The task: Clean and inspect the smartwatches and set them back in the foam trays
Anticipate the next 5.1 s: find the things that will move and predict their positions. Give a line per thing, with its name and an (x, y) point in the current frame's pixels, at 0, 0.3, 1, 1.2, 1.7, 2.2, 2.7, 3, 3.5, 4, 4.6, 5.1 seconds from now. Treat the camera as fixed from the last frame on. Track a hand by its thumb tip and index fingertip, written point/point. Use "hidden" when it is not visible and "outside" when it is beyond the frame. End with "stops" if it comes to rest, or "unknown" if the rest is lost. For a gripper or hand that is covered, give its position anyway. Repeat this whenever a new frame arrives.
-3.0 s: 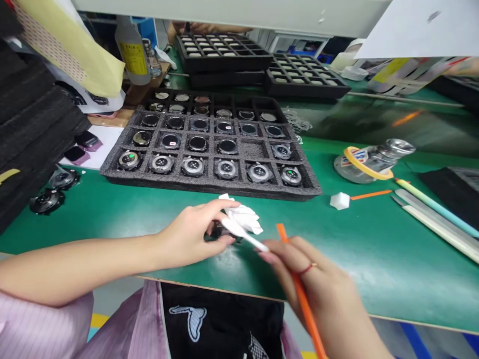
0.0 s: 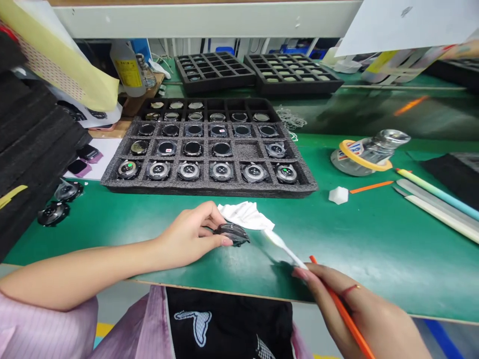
round black smartwatch: (232, 234) (229, 230) (232, 234) (229, 231) (226, 227) (231, 226) (227, 225) (226, 225) (225, 224) (227, 217) (247, 145) (247, 147)
long orange plastic stick: (342, 311) (333, 316) (328, 307) (304, 305) (344, 312) (311, 319) (290, 304) (295, 304) (382, 294) (379, 243) hidden hidden
white and yellow toothbrush: (303, 266) (291, 271) (291, 263) (269, 256) (301, 268) (277, 285) (261, 267) (266, 262) (339, 235) (359, 203) (379, 211) (379, 211)
left hand: (233, 243)/(219, 230) (231, 239)/(224, 220) (236, 242)/(221, 226) (236, 240)/(220, 225) (240, 232)/(237, 215) (240, 226)/(236, 217) (242, 222)/(232, 222) (240, 221)/(233, 222) (236, 221)/(229, 217) (245, 223)/(237, 204) (253, 144)/(253, 136) (263, 164)/(261, 143)
right hand: (292, 273)/(285, 265) (287, 274)/(279, 269) (282, 266)/(275, 262) (278, 264)/(269, 267) (290, 270)/(284, 270) (275, 277)/(271, 285) (274, 270)/(266, 268) (280, 260)/(273, 258) (330, 239)/(325, 238) (344, 214)/(348, 197) unknown

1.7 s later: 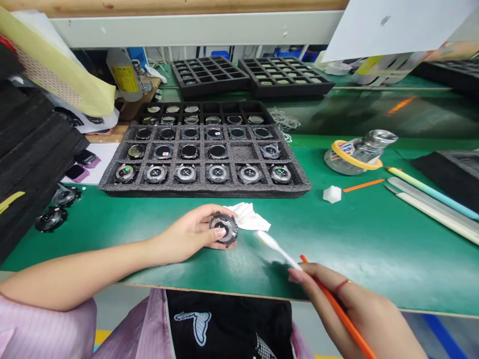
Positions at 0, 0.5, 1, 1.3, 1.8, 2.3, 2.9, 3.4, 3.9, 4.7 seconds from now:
round black smartwatch: (223, 229) (227, 228) (224, 227) (222, 227) (222, 226) (223, 220) (243, 149) (242, 150) stops
round black smartwatch: (217, 152) (217, 152) (217, 152) (217, 152) (217, 152) (217, 152) hidden hidden hidden (217, 215)
long orange plastic stick: (338, 310) (307, 318) (286, 304) (291, 304) (374, 291) (371, 241) hidden hidden (305, 244) (312, 262)
white and yellow toothbrush: (298, 268) (274, 286) (259, 268) (264, 263) (334, 235) (350, 203) (367, 210) stops
left hand: (236, 234)/(233, 217) (235, 228)/(232, 219) (238, 224)/(229, 224) (236, 223)/(230, 224) (232, 223)/(225, 219) (241, 225)/(233, 207) (248, 147)/(248, 139) (258, 167)/(255, 146) (222, 156)/(215, 149) (241, 223)/(235, 218)
right hand: (286, 270)/(281, 270) (272, 277)/(268, 286) (270, 271)/(263, 269) (276, 261)/(269, 259) (323, 239)/(320, 238) (337, 214)/(341, 197) unknown

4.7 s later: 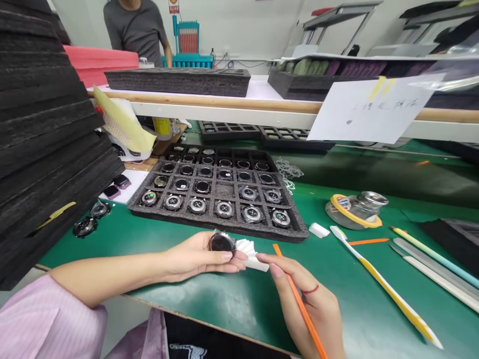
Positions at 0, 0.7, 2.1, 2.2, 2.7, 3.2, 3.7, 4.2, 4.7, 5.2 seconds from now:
round black smartwatch: (222, 244) (215, 251) (208, 238) (209, 240) (209, 242) (211, 243) (212, 244) (211, 250) stops
long orange plastic stick: (300, 303) (262, 262) (283, 253) (288, 251) (292, 256) (292, 260) (273, 265) (243, 274) (238, 277) (237, 278)
clear protective film: hidden (218, 251) (259, 250) (249, 238) (252, 228) (251, 222) (228, 247) (215, 253) hidden hidden
left hand: (240, 254)/(236, 250) (218, 225)/(224, 258) (206, 216)/(230, 238) (206, 217)/(229, 237) (208, 218)/(231, 240) (210, 219)/(236, 240) (212, 221)/(236, 246) (216, 225)/(221, 254) (219, 233)/(217, 249) (216, 236)/(208, 243)
right hand: (270, 264)/(259, 259) (217, 242)/(227, 244) (251, 243)/(260, 238) (255, 232)/(261, 223) (252, 223)/(257, 224) (246, 226)/(254, 221) (233, 238)/(236, 241) (221, 249)/(215, 233) (209, 267)/(211, 231) (210, 270)/(211, 230)

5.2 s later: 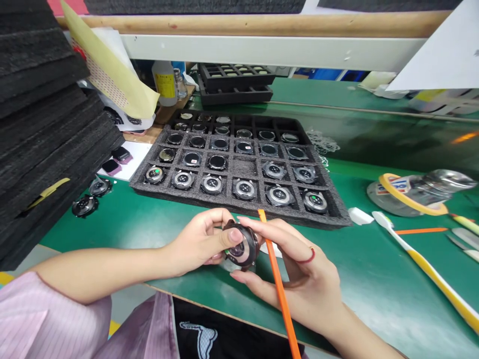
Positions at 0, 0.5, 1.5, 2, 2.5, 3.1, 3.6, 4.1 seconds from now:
round black smartwatch: (240, 245) (238, 245) (240, 258) (243, 259) (243, 261) stops
long orange plastic stick: (279, 286) (442, 294) (402, 271) (329, 278) (339, 292) (324, 335) (317, 347) (361, 358)
left hand: (249, 229)/(229, 232) (259, 258)/(222, 237) (249, 270)/(250, 254) (252, 271)/(253, 261) (252, 270)/(251, 261) (254, 277)/(252, 270) (251, 272)/(250, 264) (252, 275)/(263, 265)
right hand: (233, 266)/(240, 220) (386, 229)/(351, 219) (330, 235)/(334, 240) (270, 258)/(277, 270) (273, 258)/(284, 273) (274, 282)/(284, 299) (273, 297)/(282, 316) (291, 294)/(292, 296)

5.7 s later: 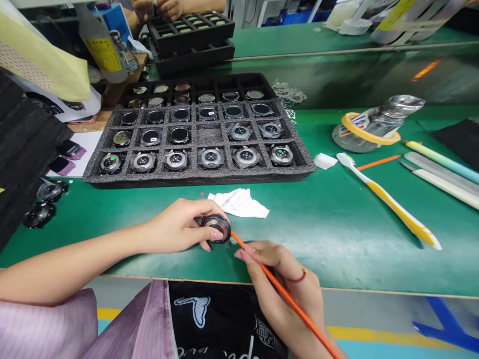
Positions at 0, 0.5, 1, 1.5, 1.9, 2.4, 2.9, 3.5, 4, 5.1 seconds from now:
long orange plastic stick: (285, 296) (274, 269) (287, 261) (281, 268) (280, 282) (290, 289) (289, 289) (292, 307) (297, 281) (291, 269)
right hand: (242, 249)/(245, 260) (237, 241)/(238, 250) (234, 232)/(238, 236) (240, 241)/(243, 248) (243, 247)/(245, 255) (244, 242)/(244, 250) (246, 248)/(246, 256) (240, 254)/(241, 268) (240, 243)/(241, 245) (240, 236)/(243, 245)

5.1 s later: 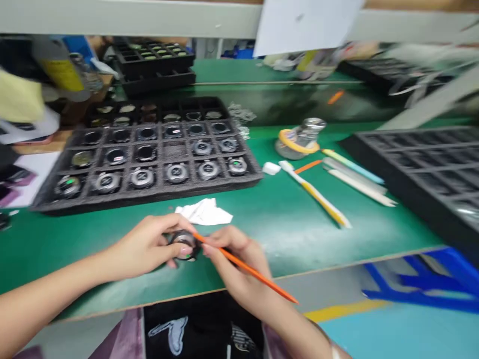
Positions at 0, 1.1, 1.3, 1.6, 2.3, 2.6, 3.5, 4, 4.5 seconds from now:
long orange plastic stick: (245, 268) (217, 242) (231, 256) (249, 281) (275, 273) (372, 156) (242, 237) (239, 241) (243, 254)
right hand: (204, 247)/(207, 254) (195, 240)/(203, 243) (199, 243)/(203, 247) (205, 252)/(207, 260) (226, 244)/(227, 251) (312, 137)/(318, 149) (191, 238)/(198, 242) (190, 239)/(195, 248) (198, 244)/(205, 252)

